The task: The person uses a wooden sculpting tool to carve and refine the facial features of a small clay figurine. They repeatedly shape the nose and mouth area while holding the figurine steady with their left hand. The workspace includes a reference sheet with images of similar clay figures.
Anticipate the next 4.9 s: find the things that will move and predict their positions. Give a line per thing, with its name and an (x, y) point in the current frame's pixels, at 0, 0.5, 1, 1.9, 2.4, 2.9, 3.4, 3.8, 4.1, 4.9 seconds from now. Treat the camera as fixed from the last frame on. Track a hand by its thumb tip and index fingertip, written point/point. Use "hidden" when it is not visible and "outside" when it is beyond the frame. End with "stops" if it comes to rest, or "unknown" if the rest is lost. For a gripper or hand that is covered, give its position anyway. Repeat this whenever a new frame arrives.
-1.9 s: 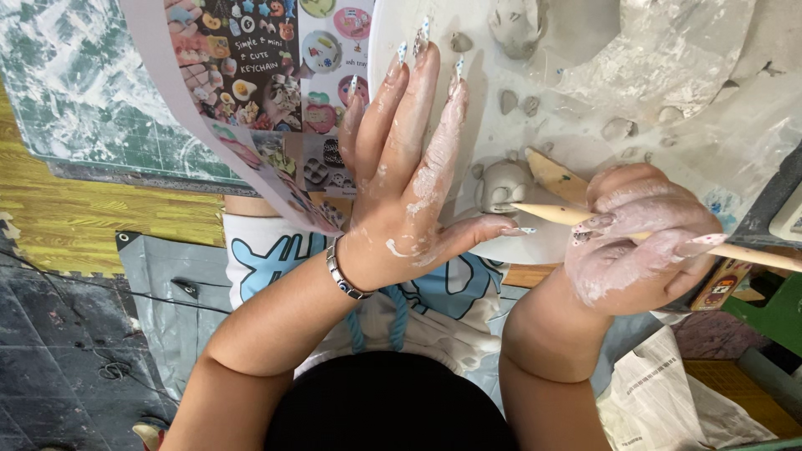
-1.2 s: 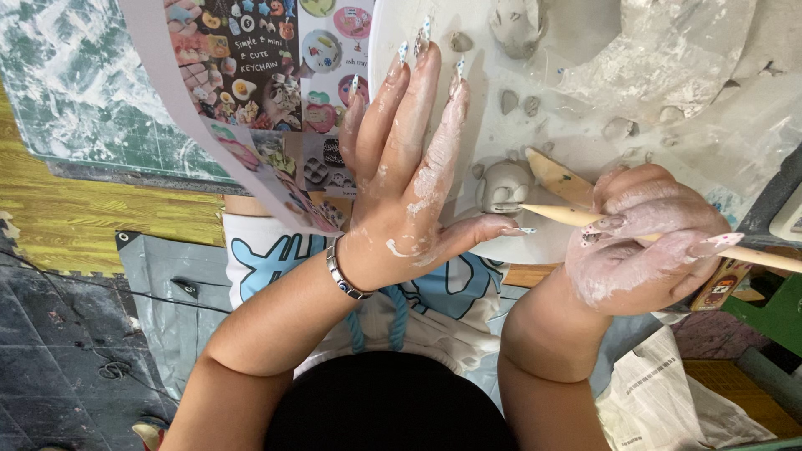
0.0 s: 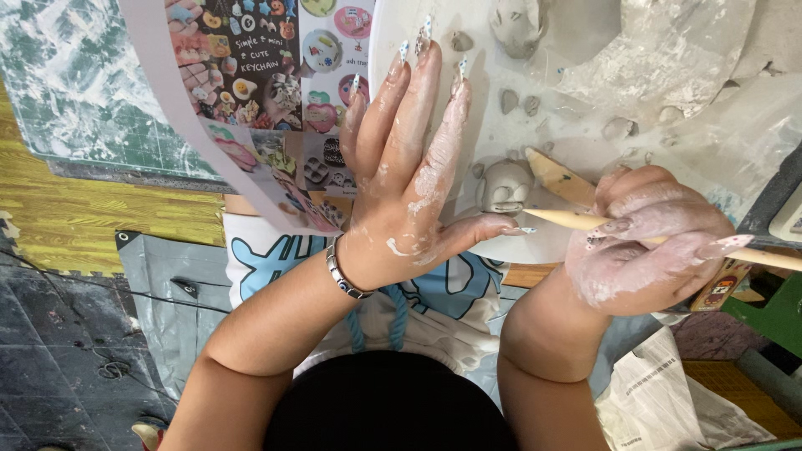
pointed wooden sculpting stick: (664, 237) (664, 235) (653, 248) (654, 247) (653, 245) (662, 251) (587, 239) (555, 241) (548, 246) (549, 253)
small gray clay figurine: (505, 187) (508, 185) (508, 186) (508, 184) (507, 185) (510, 188) (542, 173) (549, 202) (547, 191) (540, 182)
left hand: (511, 227)/(459, 97) (511, 225)/(459, 95) (518, 227)/(461, 96) (516, 225)/(462, 98) (512, 227)/(461, 98) (516, 230)/(462, 104) (492, 210)/(502, 158) (496, 235)/(508, 157) (491, 234)/(499, 148) (492, 231)/(499, 149)
right hand: (697, 244)/(649, 221) (699, 242)/(648, 222) (663, 259)/(636, 229) (659, 259)/(631, 231) (655, 254)/(632, 226) (676, 261)/(640, 230) (531, 262)/(549, 226) (495, 248)/(534, 229) (486, 253)/(530, 234) (490, 249)/(540, 235)

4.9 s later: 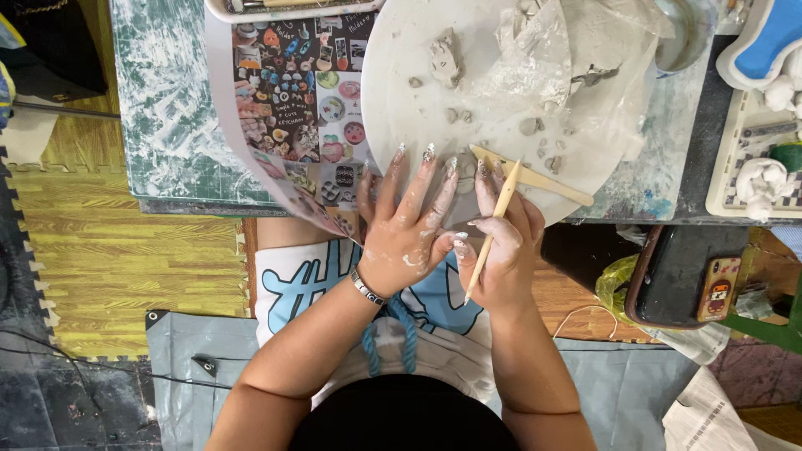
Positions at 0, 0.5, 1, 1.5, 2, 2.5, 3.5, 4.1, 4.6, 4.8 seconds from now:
pointed wooden sculpting stick: (493, 232) (491, 234) (538, 241) (593, 262) (611, 291) (677, 279) (551, 235) (542, 234) stops
small gray clay figurine: (462, 172) (462, 171) (551, 183) (551, 183) (551, 183) (551, 183) (452, 189) stops
round white turntable: (501, 96) (501, 96) (508, 101) (511, 104) (511, 108) (508, 108) (479, 128) stops
left hand: (459, 233)/(454, 177) (461, 237)/(452, 178) (450, 222)/(422, 154) (480, 253)/(461, 188) (501, 285)/(499, 239) (512, 289)/(507, 228) (459, 247)/(455, 192) stops
right hand: (453, 236)/(484, 220) (454, 241)/(480, 222) (493, 237)/(529, 229) (620, 285)/(585, 231) (568, 284)/(568, 268) (643, 278)/(629, 262) (495, 235)/(507, 216) (481, 221)/(488, 211) (480, 226)/(491, 208) (487, 228)/(501, 207)

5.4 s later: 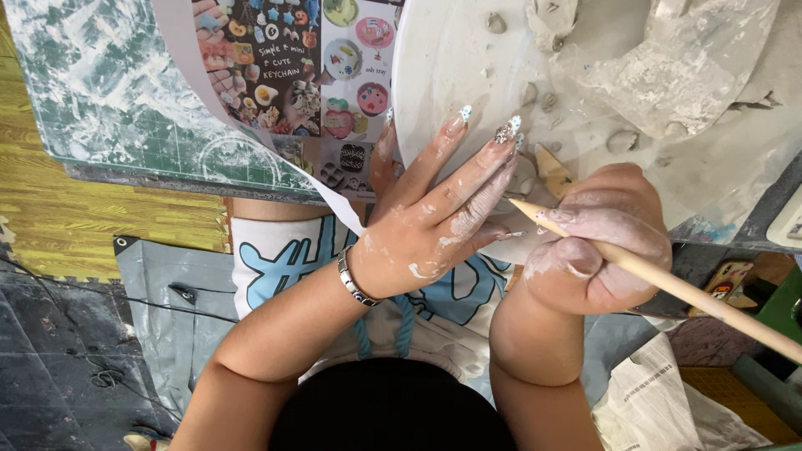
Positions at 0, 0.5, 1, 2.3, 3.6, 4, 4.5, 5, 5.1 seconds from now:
pointed wooden sculpting stick: (662, 278) (671, 269) (664, 272) (582, 292) (598, 308) (625, 380) (547, 287) (572, 312) (599, 348)
small gray clay figurine: (519, 178) (514, 180) (514, 181) (517, 183) (514, 208) (514, 208) (514, 208) (528, 214) (534, 238)
left hand: (491, 234)/(505, 175) (493, 235)/(504, 172) (493, 234)/(496, 162) (500, 229)/(509, 170) (500, 246)/(487, 175) (407, 261)/(392, 201) (447, 274)/(425, 185) (424, 294)/(431, 236) (432, 330)/(444, 260)
right hand: (573, 256)/(583, 215) (614, 266)/(614, 219) (604, 255)/(589, 221) (525, 268)/(542, 251) (573, 289)/(585, 255) (610, 361)/(603, 302) (471, 239)/(590, 235) (496, 232)/(589, 269) (499, 279)/(588, 320)

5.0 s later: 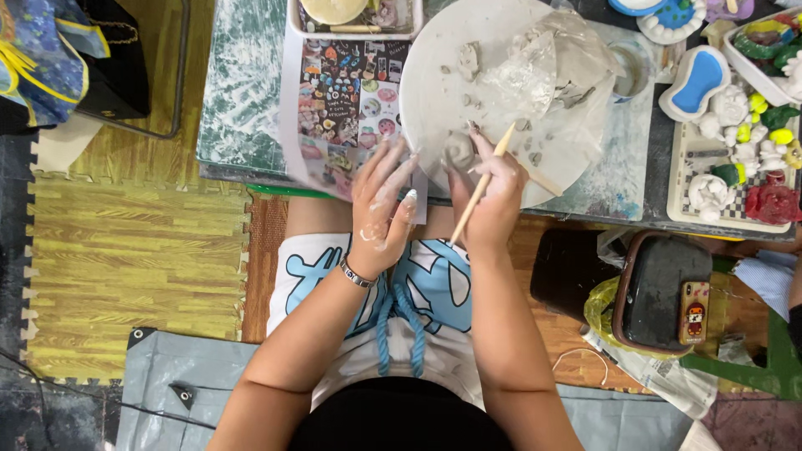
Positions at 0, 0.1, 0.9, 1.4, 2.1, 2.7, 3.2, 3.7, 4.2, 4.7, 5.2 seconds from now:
pointed wooden sculpting stick: (482, 184) (494, 190) (510, 222) (512, 219) (593, 199) (576, 198) (558, 197) (544, 187) stops
small gray clay figurine: (457, 152) (460, 156) (467, 190) (476, 197) (477, 183) (471, 189) (483, 195) stops
left hand: (412, 194)/(413, 155) (417, 189)/(418, 144) (452, 195)/(467, 158) (445, 212)/(456, 176) (485, 213)/(478, 153) (476, 203)/(452, 189) (486, 203)/(486, 168) stops
right hand: (442, 152)/(479, 150) (444, 164)/(483, 171) (448, 220)/(501, 203) (463, 218)/(500, 222) (582, 198)/(560, 186) (552, 205)/(547, 196) (523, 189)/(537, 190) (507, 177)/(520, 182) stops

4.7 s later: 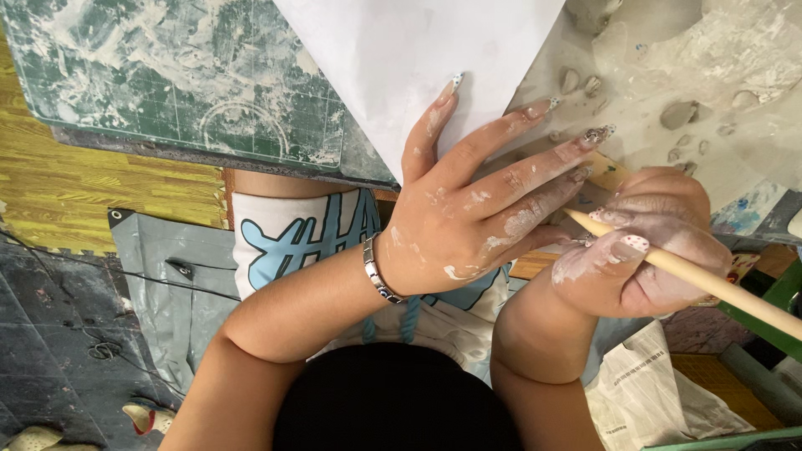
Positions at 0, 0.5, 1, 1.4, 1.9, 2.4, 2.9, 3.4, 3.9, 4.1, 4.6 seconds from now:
pointed wooden sculpting stick: (692, 273) (688, 273) (688, 273) (710, 270) (619, 304) (576, 285) (575, 294) (585, 306) (616, 302) (657, 259) (635, 255)
small gray clay figurine: (555, 207) (552, 207) (554, 208) (555, 209) (574, 212) (567, 205) stops
left hand: (557, 239)/(580, 184) (556, 242)/(581, 181) (551, 242)/(575, 184) (559, 242)/(580, 181) (543, 257)/(577, 170) (532, 236)/(564, 168) (543, 234)/(563, 169) (538, 235)/(565, 167) (540, 233)/(562, 169) stops
right hand: (629, 239)/(641, 223) (624, 235)/(638, 225) (627, 238)/(636, 225) (674, 256)/(668, 239) (594, 290)/(609, 269) (547, 259)/(578, 249) (547, 269)/(578, 256) (551, 279)/(583, 278) (570, 260)/(614, 279) (571, 228)/(626, 216) (570, 205)/(636, 201)

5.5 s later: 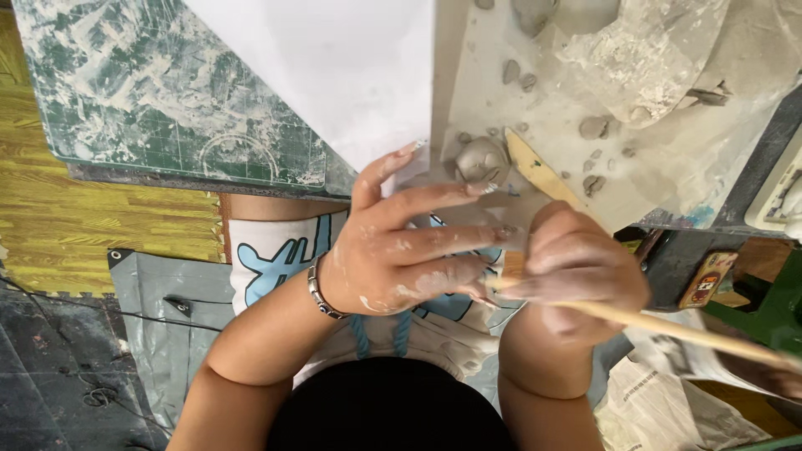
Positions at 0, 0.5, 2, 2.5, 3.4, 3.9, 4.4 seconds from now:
pointed wooden sculpting stick: (645, 323) (655, 263) (643, 226) (647, 252) (644, 262) (643, 253) (654, 236)
small gray clay figurine: (481, 163) (496, 183) (495, 182) (490, 176) stops
left hand: (486, 301)/(479, 271) (490, 209)/(509, 162) (488, 205)/(505, 162) (482, 244)/(482, 226) (486, 200)/(487, 160) (489, 201)/(489, 160) (494, 222)/(494, 179)
right hand: (538, 326)/(517, 296) (574, 255)/(562, 225) (553, 224)/(554, 195) (553, 260)/(545, 227) (531, 232)/(537, 202) (533, 228)/(537, 202) (589, 242)/(567, 209)

